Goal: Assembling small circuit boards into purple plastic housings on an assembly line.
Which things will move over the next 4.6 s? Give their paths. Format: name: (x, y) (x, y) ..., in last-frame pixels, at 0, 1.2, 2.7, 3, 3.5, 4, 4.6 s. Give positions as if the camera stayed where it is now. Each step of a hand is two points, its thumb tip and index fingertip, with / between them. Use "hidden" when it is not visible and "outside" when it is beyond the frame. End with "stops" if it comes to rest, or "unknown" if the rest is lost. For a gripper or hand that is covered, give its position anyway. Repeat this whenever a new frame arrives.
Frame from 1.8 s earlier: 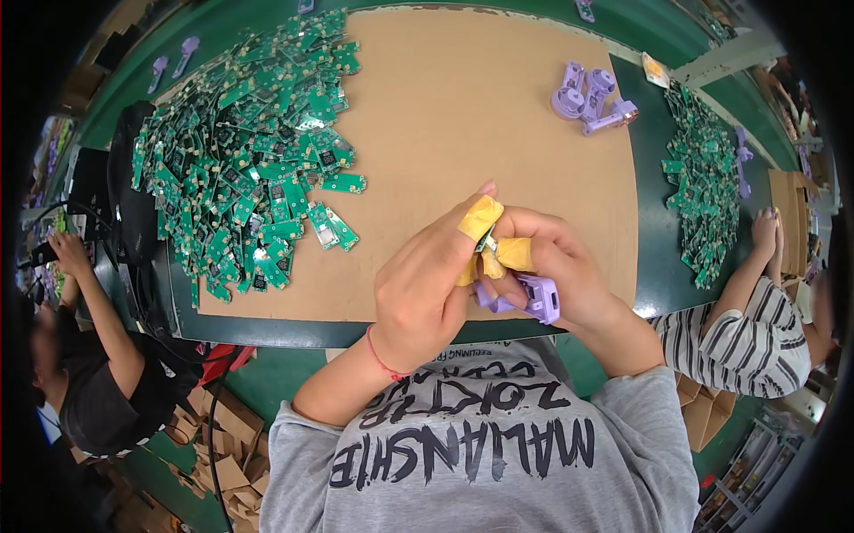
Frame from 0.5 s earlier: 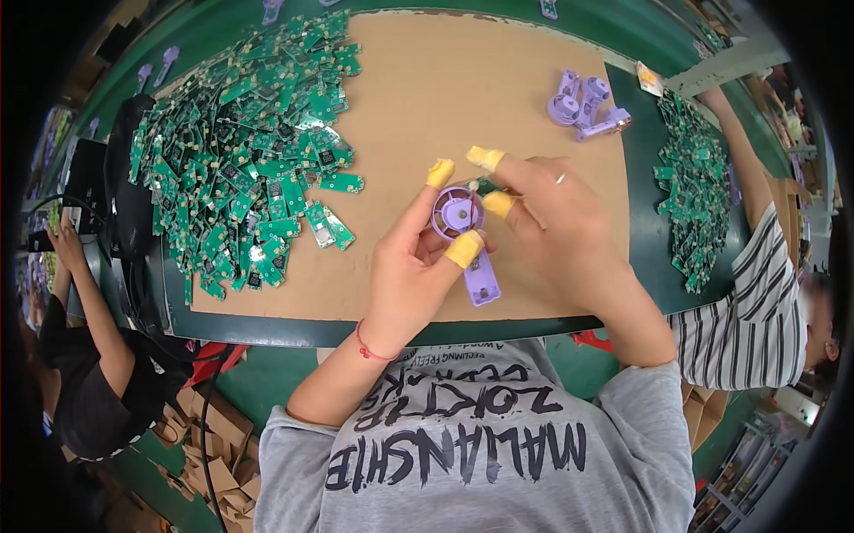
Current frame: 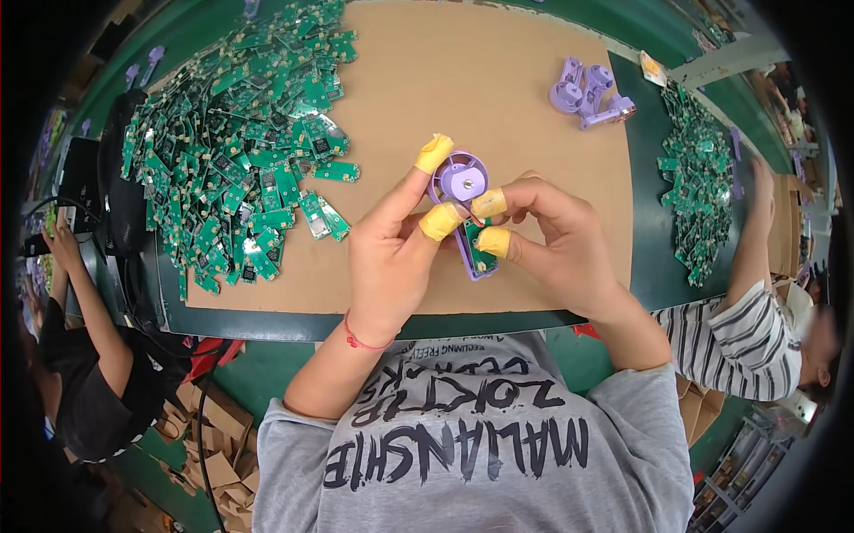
purple plastic fan housing: (466, 211) (447, 171) outside stops
purple plastic fan housing: (567, 88) (567, 88) (455, 238) (469, 245) (479, 255) (503, 277) (535, 303)
small green circuit board: (479, 248) (459, 195) outside stops
small green circuit board: (334, 221) (334, 221) (334, 221) (327, 208) (351, 203) (457, 226) (471, 235)
left hand: (458, 206)/(439, 140) (476, 199)/(395, 121) (436, 253)/(440, 214) (351, 233)/(328, 197) (357, 210)/(338, 168) (445, 242)/(456, 197) (454, 247)/(480, 197)
right hand: (492, 239)/(479, 206) (461, 224)/(462, 226) (491, 248)/(471, 229) (493, 246)/(485, 236) (495, 233)/(480, 212) (489, 231)/(476, 234) (499, 235)/(479, 267)

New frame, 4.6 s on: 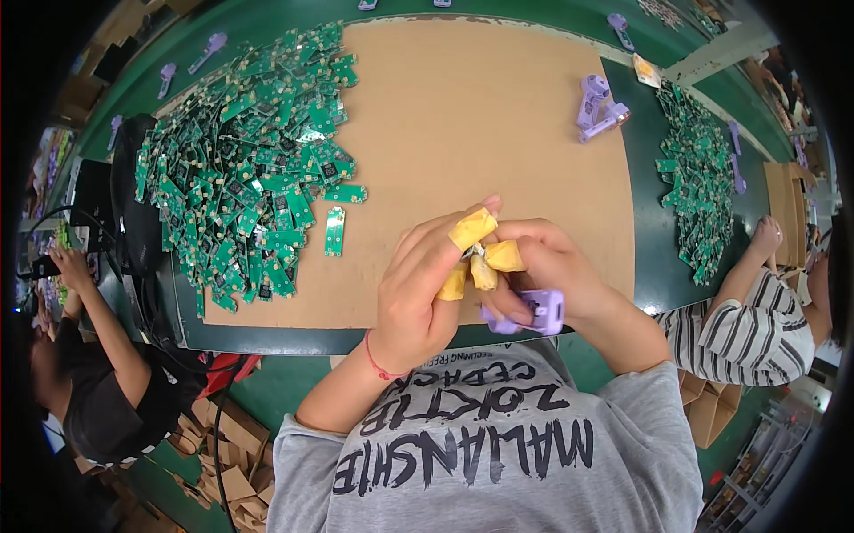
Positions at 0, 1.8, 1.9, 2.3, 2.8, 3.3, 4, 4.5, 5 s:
purple plastic fan housing: (531, 310) (479, 267) (479, 266) (447, 236) (444, 231) (440, 212) outside outside outside
purple plastic fan housing: (592, 99) (592, 99) (592, 99) (592, 99) (592, 99) (592, 99) (558, 103) (533, 107) (438, 260)
small green circuit board: (472, 249) (453, 215) (453, 218) (476, 259) (459, 265) (457, 236) outside outside outside
left hand: (458, 261)/(479, 213) (477, 252)/(465, 202) (481, 258)/(466, 203) (451, 231)/(425, 177) (441, 221)/(417, 168) (433, 217)/(397, 163) (419, 201)/(391, 151) (483, 250)/(488, 199) (418, 265)/(414, 246)
right hand: (499, 248)/(481, 279) (496, 232)/(473, 204) (496, 234)/(471, 208) (502, 254)/(485, 221) (489, 258)/(469, 227) (467, 246)/(471, 233) outside/(465, 3) (552, 105)/(547, 87) (463, 265)/(446, 243)

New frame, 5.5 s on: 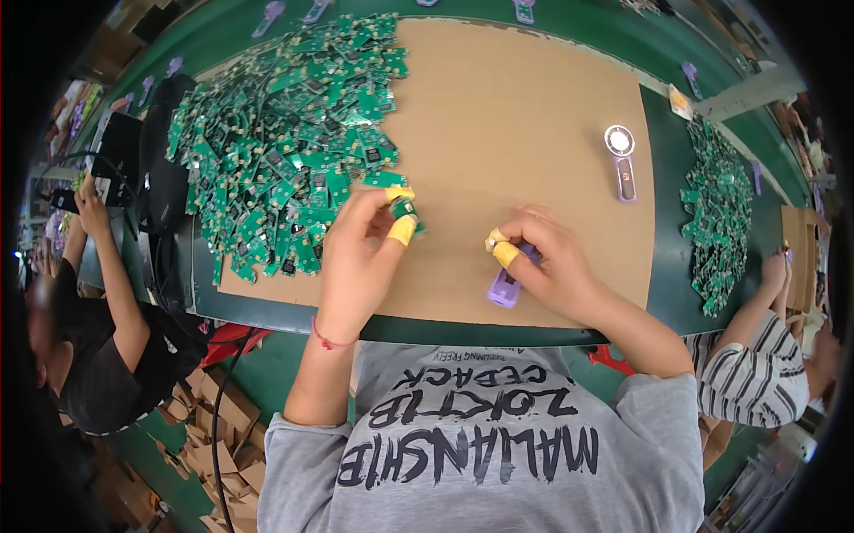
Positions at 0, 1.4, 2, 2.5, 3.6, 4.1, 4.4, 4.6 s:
purple plastic fan housing: (514, 277) (518, 299) (492, 300) (485, 232) (494, 204) outside stops
small green circuit board: (406, 213) (496, 246) (484, 254) (524, 258) (498, 240) outside (488, 5) (488, 5)
left hand: (404, 228)/(402, 208) (470, 267)/(498, 218) (493, 250)/(513, 228) (486, 237)/(462, 172) (483, 224)/(451, 154) (482, 210)/(418, 142) (475, 204)/(444, 147) (506, 227)/(498, 166)
right hand: (506, 252)/(502, 242) (509, 264)/(507, 261) (511, 274)/(511, 272) (529, 257)/(518, 223) (491, 248)/(488, 243) (524, 20)/(536, 36) (581, 36)/(593, 39) (613, 144)/(621, 135)

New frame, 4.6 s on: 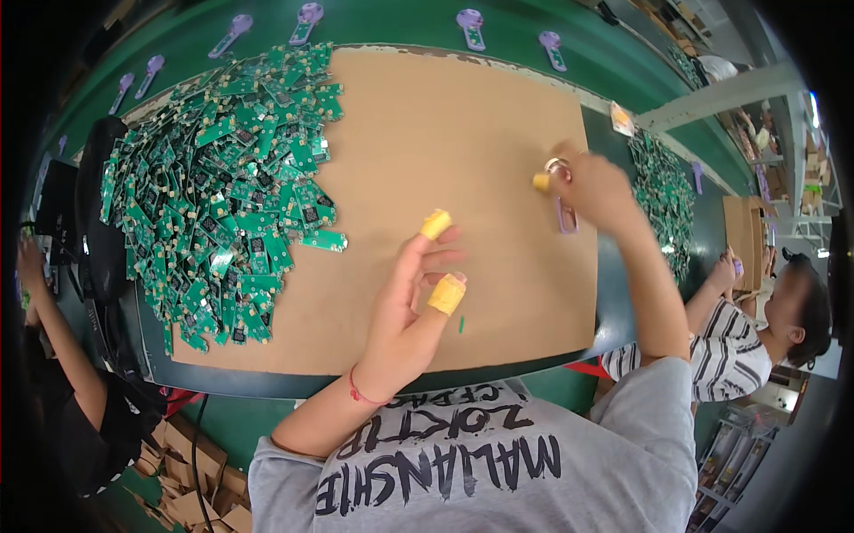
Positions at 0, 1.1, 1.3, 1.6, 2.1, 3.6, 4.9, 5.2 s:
purple plastic fan housing: (563, 193) (507, 328) (464, 323) (454, 327) (467, 339) (507, 382) (457, 325) (448, 313)
small green circuit board: (324, 240) (324, 240) (324, 240) (335, 239) (394, 281) (465, 325) (468, 273) (471, 333)
left hand: (455, 283)/(442, 219) (464, 330)/(456, 319) (441, 314)/(433, 303) (333, 248)/(331, 229) (381, 299)/(381, 271) (426, 324)/(458, 283) (455, 298)/(438, 235) (437, 288)/(414, 222)
right hand: (556, 173)/(564, 161) (529, 303)/(521, 272) (458, 307)/(461, 289) (458, 304)/(451, 299) (467, 302)/(458, 302) (481, 316)/(469, 324) (481, 278)/(478, 260) (474, 310)/(461, 281)

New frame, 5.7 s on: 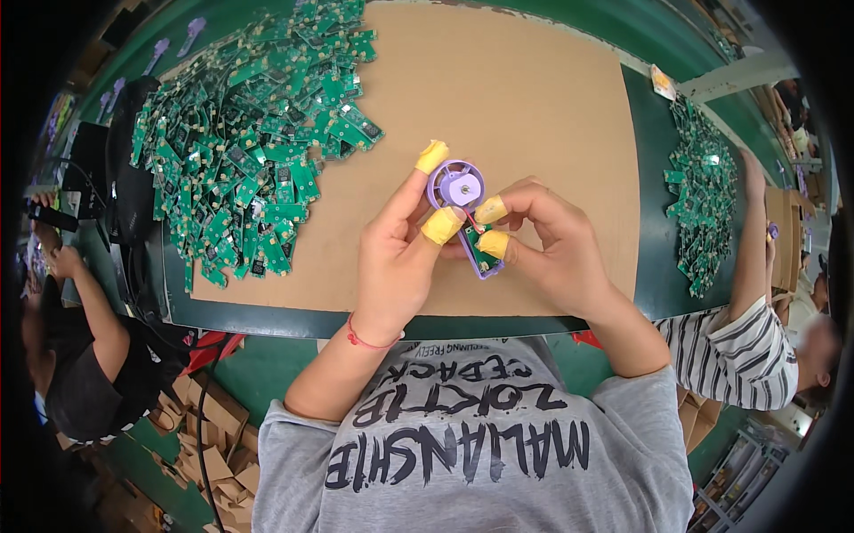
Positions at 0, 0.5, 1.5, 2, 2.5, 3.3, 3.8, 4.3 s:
purple plastic fan housing: (466, 216) (468, 193) outside outside stops
small green circuit board: (482, 249) (482, 219) outside outside stops
left hand: (456, 208)/(437, 147) (450, 199)/(426, 140) (456, 208)/(442, 160) (486, 222)/(497, 199) (489, 227)/(496, 211) unknown
right hand: (493, 242)/(489, 211) (493, 217)/(507, 188) (538, 2)/(550, 11) outside (465, 150)/(470, 148) (459, 149)/(460, 150) (465, 147)/(457, 143) unknown

